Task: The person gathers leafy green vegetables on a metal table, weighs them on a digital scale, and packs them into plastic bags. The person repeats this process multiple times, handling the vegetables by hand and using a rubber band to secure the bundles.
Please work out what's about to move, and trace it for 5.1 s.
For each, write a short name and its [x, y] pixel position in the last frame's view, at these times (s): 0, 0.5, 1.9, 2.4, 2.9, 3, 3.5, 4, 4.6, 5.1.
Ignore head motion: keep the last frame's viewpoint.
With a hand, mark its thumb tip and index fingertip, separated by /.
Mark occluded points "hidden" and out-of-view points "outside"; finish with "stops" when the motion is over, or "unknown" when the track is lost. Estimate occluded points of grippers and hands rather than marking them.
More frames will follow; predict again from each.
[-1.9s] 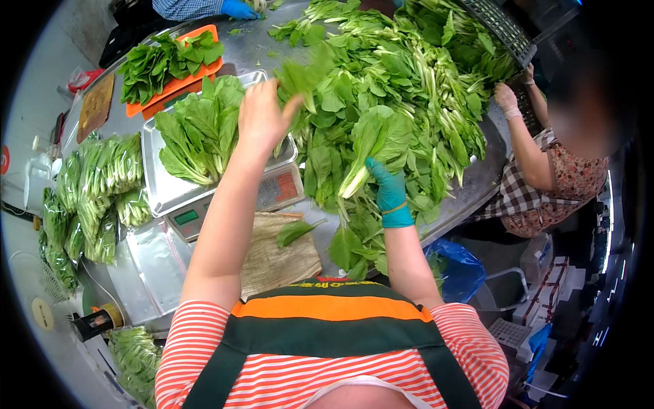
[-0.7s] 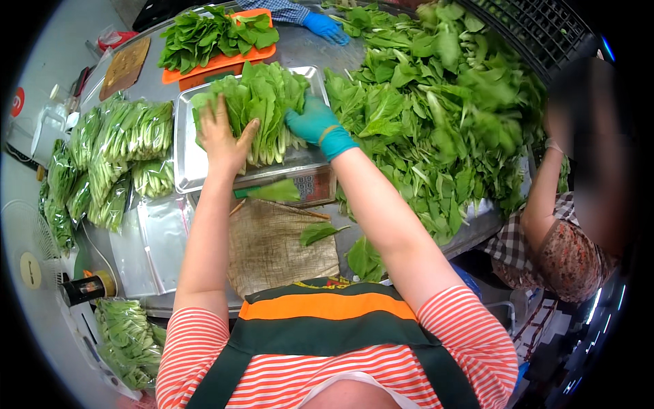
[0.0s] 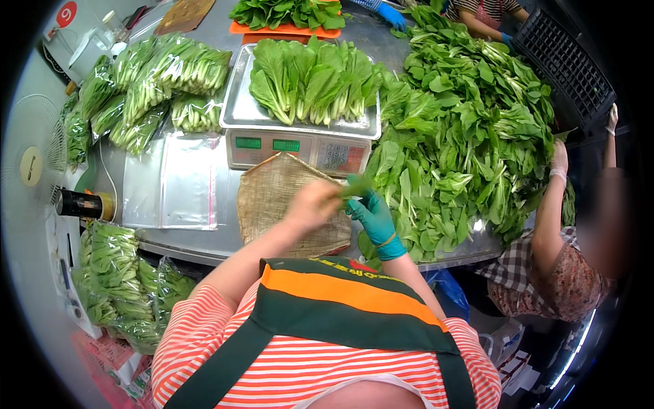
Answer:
bunch of leafy greens: [312, 82] [312, 82] [312, 82] [312, 82] [312, 82] [312, 82] [305, 83] [284, 163] [271, 228] [261, 211]
small leafy green sprig: [355, 187] [303, 86] hidden hidden hidden hidden hidden hidden hidden hidden
left hand: [334, 201]/[335, 189] [311, 119]/[302, 110] [268, 108]/[256, 98] [288, 95]/[285, 98] [314, 188]/[312, 166] [266, 139]/[259, 123] [297, 73]/[295, 79] [265, 175]/[271, 155] [252, 214]/[263, 200] [249, 200]/[257, 181]
right hand: [357, 198]/[354, 186] [417, 170]/[413, 167] [355, 116]/[359, 110] [335, 173]/[333, 158] [426, 181]/[447, 163] [417, 160]/[432, 140] [318, 77]/[319, 73] [305, 190]/[312, 138] [293, 232]/[289, 186] [284, 211]/[273, 191]

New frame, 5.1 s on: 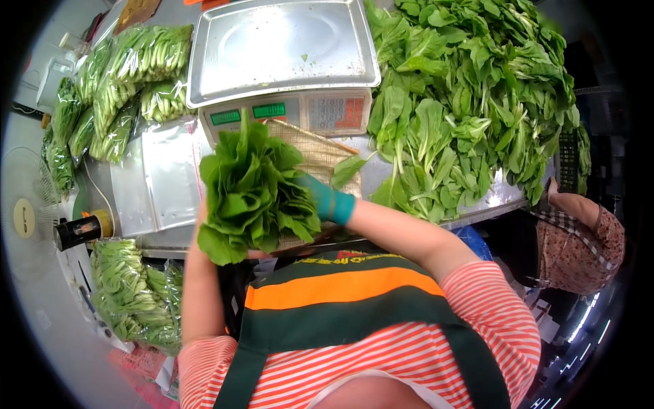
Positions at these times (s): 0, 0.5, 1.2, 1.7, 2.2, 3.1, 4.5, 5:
bunch of leafy greens: [255, 192] [302, 176] [303, 189] [296, 189] [303, 190] [292, 190] [281, 188] [279, 189]
brown woven wrapping sheet: [312, 158] [312, 158] [312, 158] [297, 197] [295, 194] [295, 193] [281, 201] [281, 201]
left hand: [235, 186]/[243, 161] [276, 195]/[281, 172] [281, 196]/[285, 174] [281, 202]/[284, 181] [283, 203]/[285, 183] [274, 251]/[274, 243] [222, 168]/[218, 165] [190, 175]/[183, 175]
right hand: [279, 189]/[263, 167] [339, 191]/[330, 174] [254, 144]/[250, 133] [272, 143]/[269, 138] [274, 199]/[273, 154] [296, 209]/[273, 146] [302, 219]/[292, 164] [302, 220]/[291, 166]

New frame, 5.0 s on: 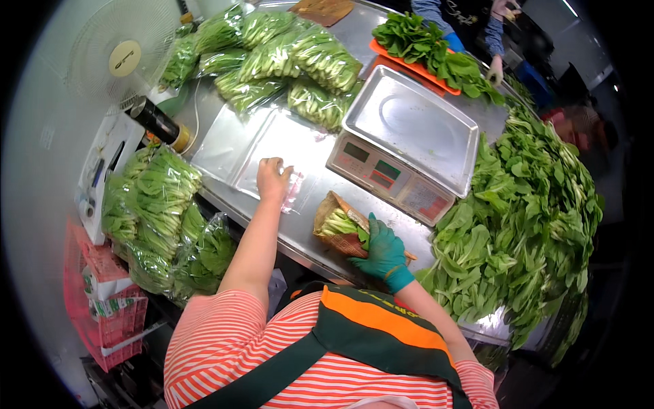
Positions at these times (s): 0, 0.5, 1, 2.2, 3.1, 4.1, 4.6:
bunch of leafy greens: [345, 227] [354, 214] [349, 215] [352, 212] [361, 199] [336, 198] [328, 203]
brown woven wrapping sheet: [347, 235] [358, 236] [359, 231] [357, 229] [358, 235] [342, 228] [340, 222]
clear plastic bag: [274, 158] [278, 158] [277, 154] [316, 173] [349, 196] [318, 195] [322, 197]
left hand: [287, 167]/[280, 163] [273, 152]/[264, 152] [268, 152]/[260, 150] [323, 194]/[322, 185] [342, 217]/[337, 196] [323, 232]/[322, 225] [317, 230]/[322, 237]
right hand: [353, 259]/[373, 215] [357, 248]/[379, 212] [349, 247]/[373, 211] [358, 246]/[370, 208] [358, 234]/[372, 208] [339, 228]/[358, 198] [341, 231]/[352, 198]

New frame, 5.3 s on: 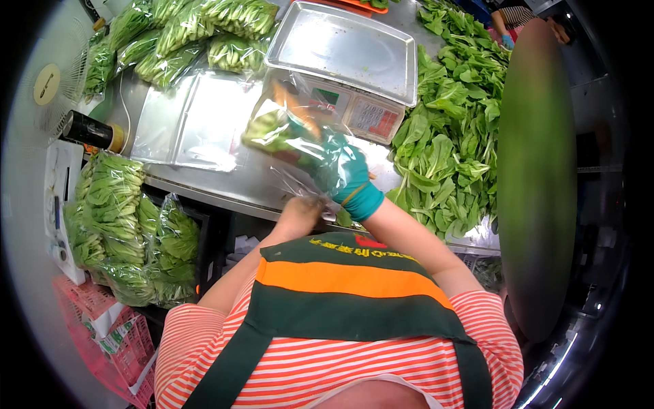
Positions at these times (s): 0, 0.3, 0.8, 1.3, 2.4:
bunch of leafy greens: [281, 138] [276, 156] [269, 155] [344, 161] [348, 125]
brown woven wrapping sheet: [296, 138] [299, 158] [293, 165] [350, 154] [498, 130]
clear plastic bag: [296, 141] [295, 158] [288, 162] [340, 156] [350, 119]
left hand: [326, 207]/[330, 208] [343, 209]/[347, 203] [355, 218]/[360, 215] [283, 127]/[304, 147] [281, 63]/[306, 79]
right hand: [300, 162]/[295, 137] [282, 170]/[284, 143] [287, 166]/[284, 145] [380, 126]/[366, 116] [402, 132]/[397, 112]

